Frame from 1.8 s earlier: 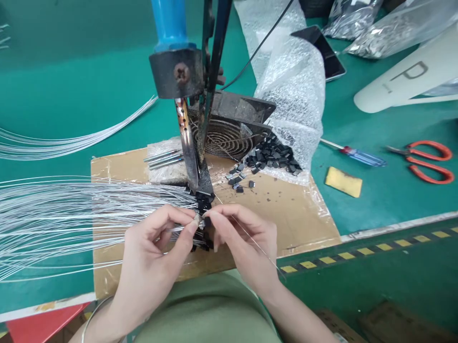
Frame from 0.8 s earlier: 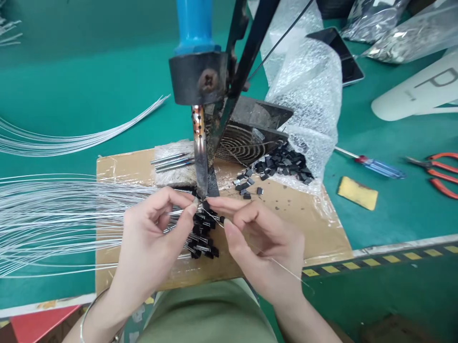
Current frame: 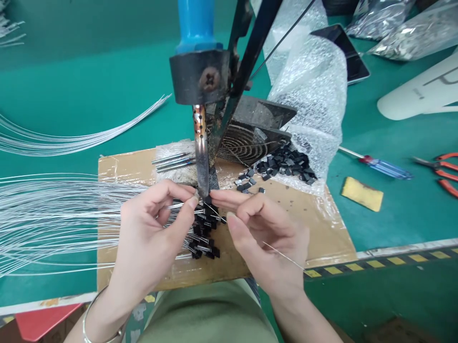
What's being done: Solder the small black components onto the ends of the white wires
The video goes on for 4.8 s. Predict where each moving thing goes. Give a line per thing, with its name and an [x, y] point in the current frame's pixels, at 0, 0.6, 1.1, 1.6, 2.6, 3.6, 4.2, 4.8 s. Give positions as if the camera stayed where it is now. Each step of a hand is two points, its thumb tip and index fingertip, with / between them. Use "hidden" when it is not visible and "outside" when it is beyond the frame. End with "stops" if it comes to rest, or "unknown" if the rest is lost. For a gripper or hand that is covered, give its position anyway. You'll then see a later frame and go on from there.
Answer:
right hand: [223, 217]/[236, 234] [223, 217]/[234, 234] [223, 214]/[234, 232] [221, 214]/[232, 232] [220, 214]/[230, 231] [219, 217]/[225, 232] [217, 216]/[223, 230] [217, 216]/[221, 230]

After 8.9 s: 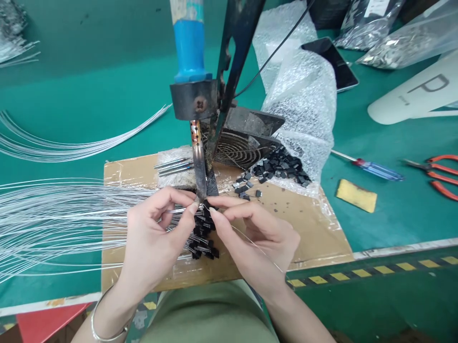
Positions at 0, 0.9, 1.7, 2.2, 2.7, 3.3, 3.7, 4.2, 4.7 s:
thin silver solder wire: [250, 241] [250, 241] [249, 239] [248, 236] [248, 236] [247, 236] [257, 238] [331, 234] [330, 230]
small set of white wires: [178, 210] [178, 210] [179, 211] [178, 210] [179, 210] [179, 211] [176, 220] hidden hidden
left hand: [196, 207]/[195, 212] [196, 206]/[197, 213] [197, 207]/[195, 213] [198, 205]/[194, 211] [197, 206]/[194, 212] [198, 206]/[194, 213] [191, 213]/[186, 221] [125, 155]/[122, 151] [111, 123]/[110, 127]
right hand: [214, 216]/[215, 224] [213, 215]/[212, 223] [213, 216]/[214, 223] [212, 212]/[213, 220] [212, 214]/[213, 221] [213, 213]/[214, 222] [226, 213]/[229, 226] [285, 192]/[293, 203] [281, 190]/[289, 201]

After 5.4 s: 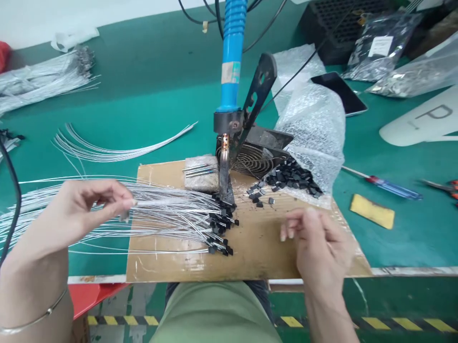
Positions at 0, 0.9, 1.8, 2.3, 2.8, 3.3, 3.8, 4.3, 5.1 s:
thin silver solder wire: [335, 250] [267, 263] [283, 248] [270, 247] [267, 239] [265, 235] stops
small set of white wires: [135, 203] [175, 238] [198, 230] [201, 228] [203, 230] [203, 230] [205, 228] [205, 228] [204, 225]
left hand: [134, 205]/[130, 211] [170, 235]/[165, 248] [215, 227]/[212, 237] [218, 227]/[218, 235] [218, 228]/[217, 240] [218, 228]/[219, 238] [217, 225]/[216, 234] [218, 226]/[219, 234] [217, 220]/[219, 227]
right hand: [302, 209]/[287, 218] [219, 243]/[227, 258] [263, 215]/[237, 230] [228, 227]/[223, 226] [230, 227]/[226, 228] [233, 227]/[227, 229] [231, 222]/[227, 226] [233, 222]/[230, 227] [235, 220]/[228, 218]

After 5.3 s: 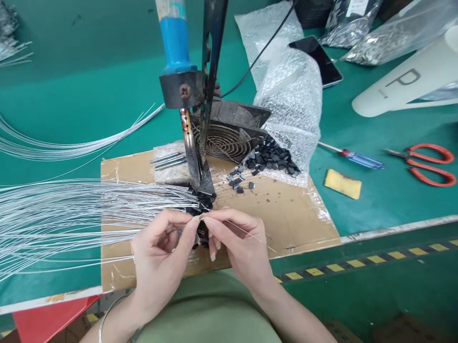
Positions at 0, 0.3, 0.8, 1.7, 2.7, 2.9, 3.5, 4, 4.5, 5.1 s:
thin silver solder wire: [243, 230] [244, 231] [249, 231] [241, 230] [302, 244] [296, 234] [246, 234] [247, 240] [249, 234] [251, 239]
small set of white wires: [176, 227] [177, 227] [178, 230] [179, 229] [176, 227] [176, 226] [177, 230] [179, 227] [177, 222] [175, 212]
small black component: [251, 185] [251, 185] [251, 185] [251, 185] [253, 189] [248, 200] [204, 219] [204, 220] [202, 214] [197, 203]
left hand: [193, 220]/[195, 228] [194, 220]/[195, 229] [195, 224]/[197, 230] [194, 223]/[196, 229] [190, 219]/[192, 224] [191, 218]/[191, 224] [193, 222]/[195, 228] [198, 221]/[199, 230] [200, 217]/[199, 224] [193, 208]/[195, 213]
right hand: [205, 222]/[203, 223] [206, 221]/[203, 222] [209, 223]/[207, 227] [210, 220]/[205, 222] [257, 192]/[259, 198] [248, 199]/[249, 202] [209, 213]/[208, 216] [207, 215]/[204, 218] [238, 211]/[212, 202] [221, 215]/[228, 229]

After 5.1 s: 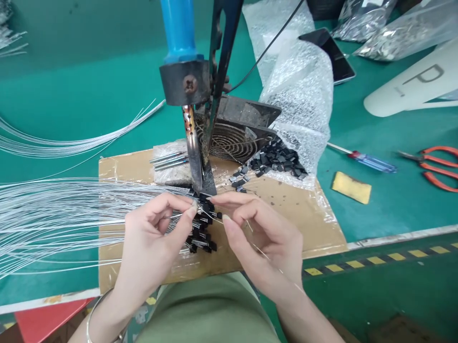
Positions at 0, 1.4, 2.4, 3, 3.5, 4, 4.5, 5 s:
thin silver solder wire: [256, 248] [262, 223] [261, 223] [259, 225] [258, 226] [256, 227] stops
small set of white wires: [175, 215] [173, 202] stops
small black component: [199, 208] [196, 193] [194, 193] [195, 193] stops
left hand: [195, 211]/[196, 217] [192, 197]/[192, 200] stops
right hand: [224, 220]/[232, 236] [220, 202]/[230, 220] [219, 202]/[229, 218] stops

